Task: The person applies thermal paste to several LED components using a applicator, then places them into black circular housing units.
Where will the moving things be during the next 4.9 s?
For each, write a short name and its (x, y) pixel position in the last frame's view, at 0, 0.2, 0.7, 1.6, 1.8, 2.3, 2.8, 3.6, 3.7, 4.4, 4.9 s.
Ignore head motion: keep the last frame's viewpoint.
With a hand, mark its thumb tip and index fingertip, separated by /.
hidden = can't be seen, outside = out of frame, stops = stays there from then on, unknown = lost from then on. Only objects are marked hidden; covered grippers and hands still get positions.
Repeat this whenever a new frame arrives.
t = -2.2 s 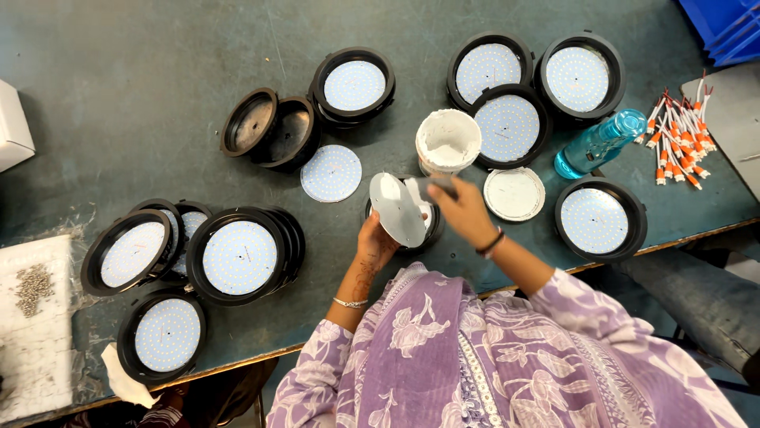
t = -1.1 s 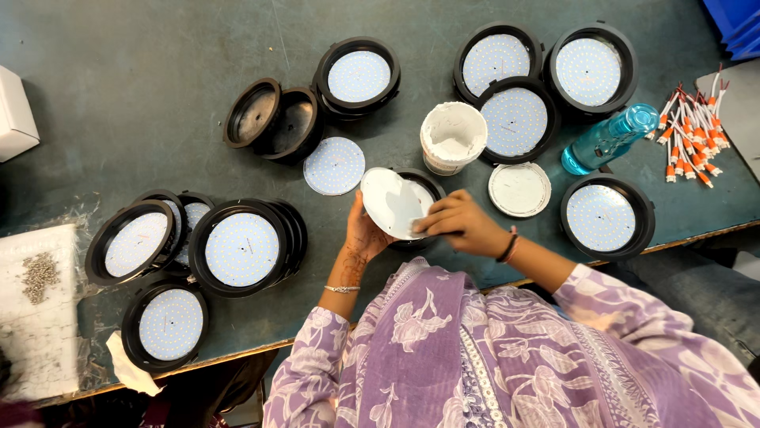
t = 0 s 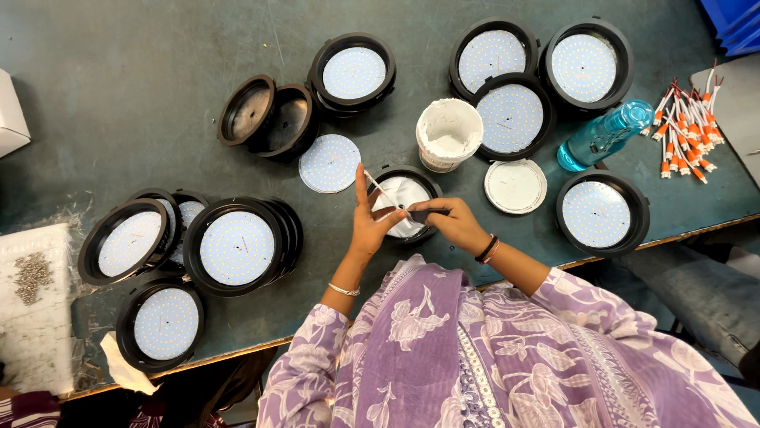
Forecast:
flat paste applicator: (425, 214) (412, 184) (416, 214) (482, 166) (476, 165) (485, 148) (447, 123) (443, 127) (442, 128) (402, 171) (431, 187)
round LED board: (385, 195) (389, 199) (388, 198) (362, 225) (334, 229) (266, 218) (266, 210) stops
black circular housing: (403, 206) (403, 206) (403, 206) (361, 227) (332, 230) (264, 218) (264, 210) stops
black circular housing: (247, 111) (247, 111) (247, 111) (247, 111) (247, 111) (247, 111) (228, 103) (412, 199) (411, 199) (394, 199) (395, 202)
left hand: (402, 214)/(358, 168) (389, 216)/(364, 164) (388, 210)/(362, 161) (331, 229)/(335, 204) (315, 229)/(320, 201) (253, 204)/(253, 185) (250, 126)/(234, 128) (408, 240)/(391, 223) (408, 240)/(390, 223) (372, 193)/(364, 174) (371, 190)/(369, 177)
right hand: (431, 218)/(413, 210) (428, 193)/(410, 184) (429, 217)/(415, 214) (496, 176)/(488, 159) (489, 174)/(482, 157) (497, 159)/(488, 142) (454, 128)/(442, 122) (438, 136)/(438, 129) (438, 134)/(437, 126) (409, 189)/(402, 178) (431, 188)/(433, 184)

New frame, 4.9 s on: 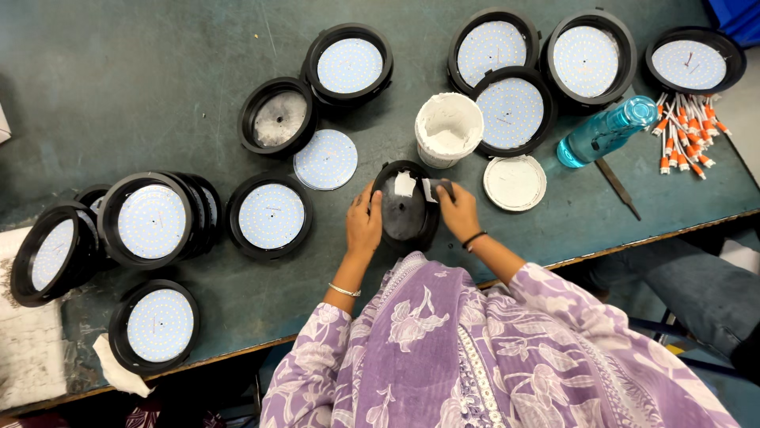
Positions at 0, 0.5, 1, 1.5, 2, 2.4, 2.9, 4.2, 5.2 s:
flat paste applicator: (437, 189) (393, 209) (410, 188) (411, 219) (399, 192) (407, 198) (425, 218) (390, 182) (408, 198)
round LED board: (325, 159) (325, 159) (325, 159) (325, 159) (325, 159) (325, 159) (325, 159) (386, 205) (390, 205)
left hand: (378, 193)/(375, 180) (373, 190)/(375, 179) (380, 190)/(376, 176) (381, 185)/(376, 170) (382, 187)/(378, 170) (379, 189)/(376, 173) (369, 194)/(362, 190) (356, 202)/(385, 195) (373, 206)/(370, 168)
right hand: (438, 190)/(439, 186) (398, 229)/(384, 221) (434, 202)/(419, 203) (417, 228)/(410, 216) (411, 202)/(396, 195) (425, 203)/(411, 198) (435, 219)/(423, 213) (395, 194)/(386, 180) (399, 204)/(388, 190)

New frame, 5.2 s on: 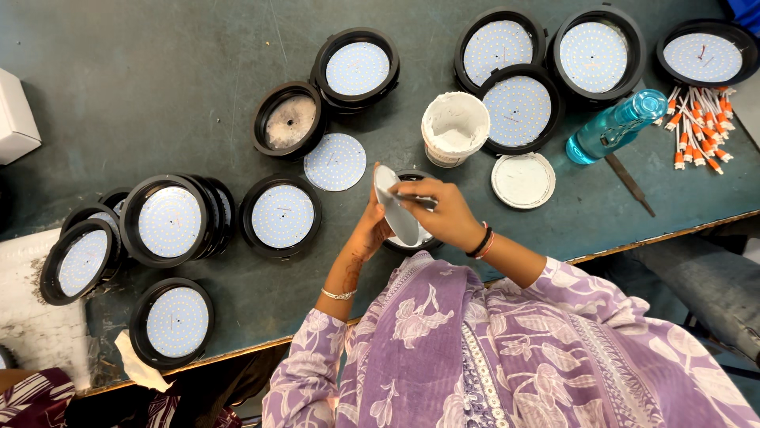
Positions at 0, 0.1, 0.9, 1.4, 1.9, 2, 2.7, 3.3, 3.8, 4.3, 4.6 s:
flat paste applicator: (413, 199) (412, 206) (424, 197) (415, 212) (405, 183) (403, 197) (486, 185) (480, 125) (445, 129) (451, 127) (454, 126)
black circular housing: (411, 210) (411, 210) (411, 210) (411, 210) (411, 210) (411, 210) (412, 210) (392, 217) (383, 222) (286, 214) (290, 211)
round LED board: (395, 206) (395, 206) (396, 209) (379, 196) (391, 204) (388, 204) (412, 206) (390, 219) (381, 224) (286, 215) (292, 212)
left hand: (378, 206)/(376, 169) (370, 202)/(375, 173) (354, 186)/(387, 170) (369, 197)/(348, 162) (366, 208)/(370, 166) (362, 207)/(366, 166) (425, 241)/(415, 188) (326, 213)/(327, 188) (350, 218)/(341, 199) (251, 219)/(235, 202) (308, 159)/(275, 138)
right hand: (404, 205)/(394, 191) (404, 212)/(392, 201) (432, 205)/(422, 200) (415, 220)/(403, 207) (409, 190)/(398, 184) (411, 201)/(396, 197) (485, 193)/(485, 180) (476, 130)/(470, 118) (456, 131)/(443, 130) (460, 138)/(448, 136) (465, 136)/(451, 136)

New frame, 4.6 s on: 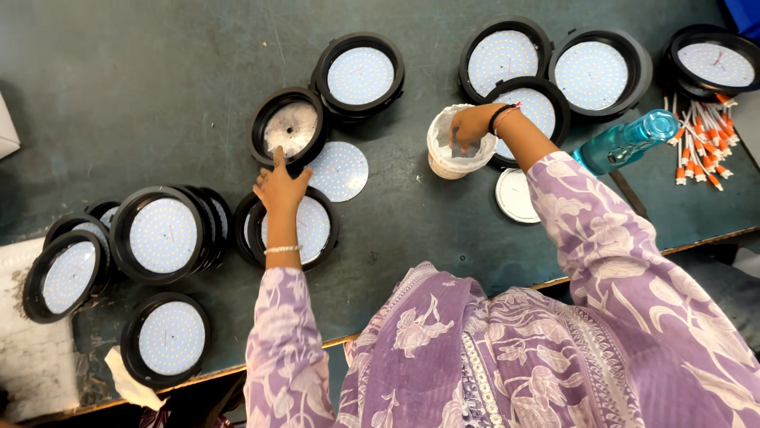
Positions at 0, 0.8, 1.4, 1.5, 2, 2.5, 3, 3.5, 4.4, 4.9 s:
flat paste applicator: (456, 138) (457, 129) (403, 188) (406, 191) (435, 182) (419, 235) (424, 193) (420, 238) (424, 224) (461, 112)
black circular housing: (289, 127) (396, 202) (408, 209) (412, 208) (417, 212) (415, 210) (416, 213) (412, 205) (409, 197) (428, 206)
round LED board: (337, 171) (337, 171) (337, 171) (337, 171) (337, 171) (337, 171) (337, 171) (337, 171) (337, 171) (343, 153)
left hand: (310, 171)/(277, 148) (386, 240)/(377, 224) (384, 194)/(374, 185) (387, 194)/(376, 184) (390, 195)/(390, 182) (384, 188)/(386, 180) (398, 193)/(394, 181) (392, 188)/(389, 176) (381, 181)/(377, 171) (361, 185)/(363, 130)
right hand: (468, 149)/(453, 148) (461, 130)/(450, 122) (411, 204)/(404, 193) (410, 212)/(402, 198) (431, 179)/(434, 171) (434, 256)/(421, 251) (446, 206)/(430, 204) (419, 242)/(411, 229) (441, 228)/(421, 225) (466, 117)/(456, 109)

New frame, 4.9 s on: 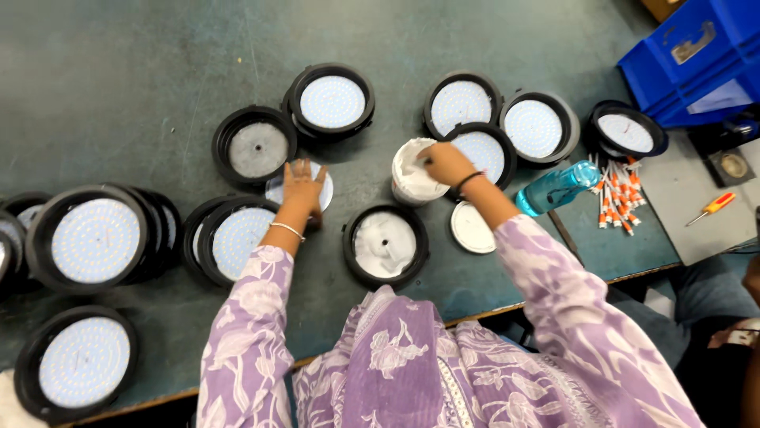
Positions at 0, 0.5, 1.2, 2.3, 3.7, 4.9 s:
flat paste applicator: (423, 160) (418, 176) (384, 196) (397, 245) (397, 214) (414, 168)
round LED board: (302, 188) (326, 181) (383, 214) (375, 229) (376, 237) (344, 224)
left hand: (316, 221)/(323, 166) (344, 217)/(329, 146) (364, 217)/(373, 184) (350, 219)/(356, 187) (363, 245)/(351, 193) (337, 241)/(318, 188)
right hand: (428, 165)/(418, 157) (427, 185)/(413, 183) (397, 218)/(388, 204) (396, 251)/(388, 245) (397, 222)/(384, 209) (418, 176)/(410, 166)

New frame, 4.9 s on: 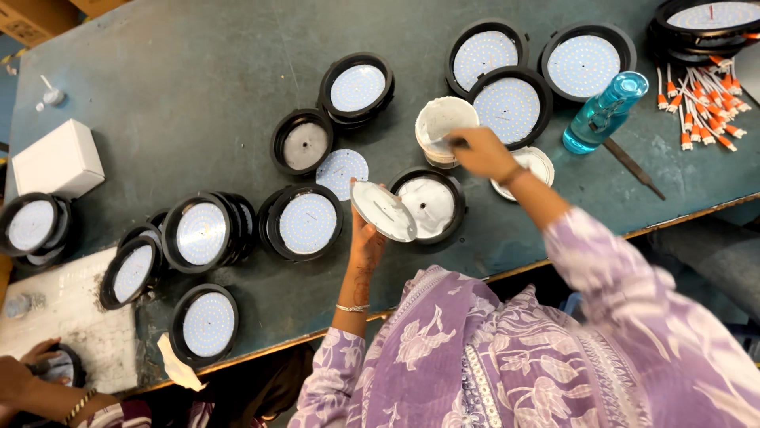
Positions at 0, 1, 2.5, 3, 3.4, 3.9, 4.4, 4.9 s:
flat paste applicator: (449, 143) (447, 180) (532, 207) (566, 182) (540, 166) (475, 135) (473, 149) (478, 169)
black circular housing: (426, 207) (426, 207) (426, 207) (445, 236) (345, 247) (302, 240) stops
black circular housing: (303, 143) (303, 143) (303, 143) (303, 143) (303, 143) (307, 157) (347, 193) (415, 206)
round LED board: (384, 210) (422, 200) (460, 223) (438, 228) (347, 245) (303, 241) stops
left hand: (373, 227)/(355, 180) (428, 231)/(395, 162) (482, 251)/(446, 188) (409, 237)/(396, 213) (309, 260)/(295, 241) (291, 176)/(271, 180) (311, 203)/(306, 202) (386, 217)/(383, 217)
right hand: (455, 151)/(445, 141) (442, 189)/(439, 175) (532, 216)/(524, 207) (566, 191)/(567, 178) (540, 175)/(540, 161) (478, 138)/(469, 133) (475, 158)/(471, 152) (484, 171)/(474, 167)

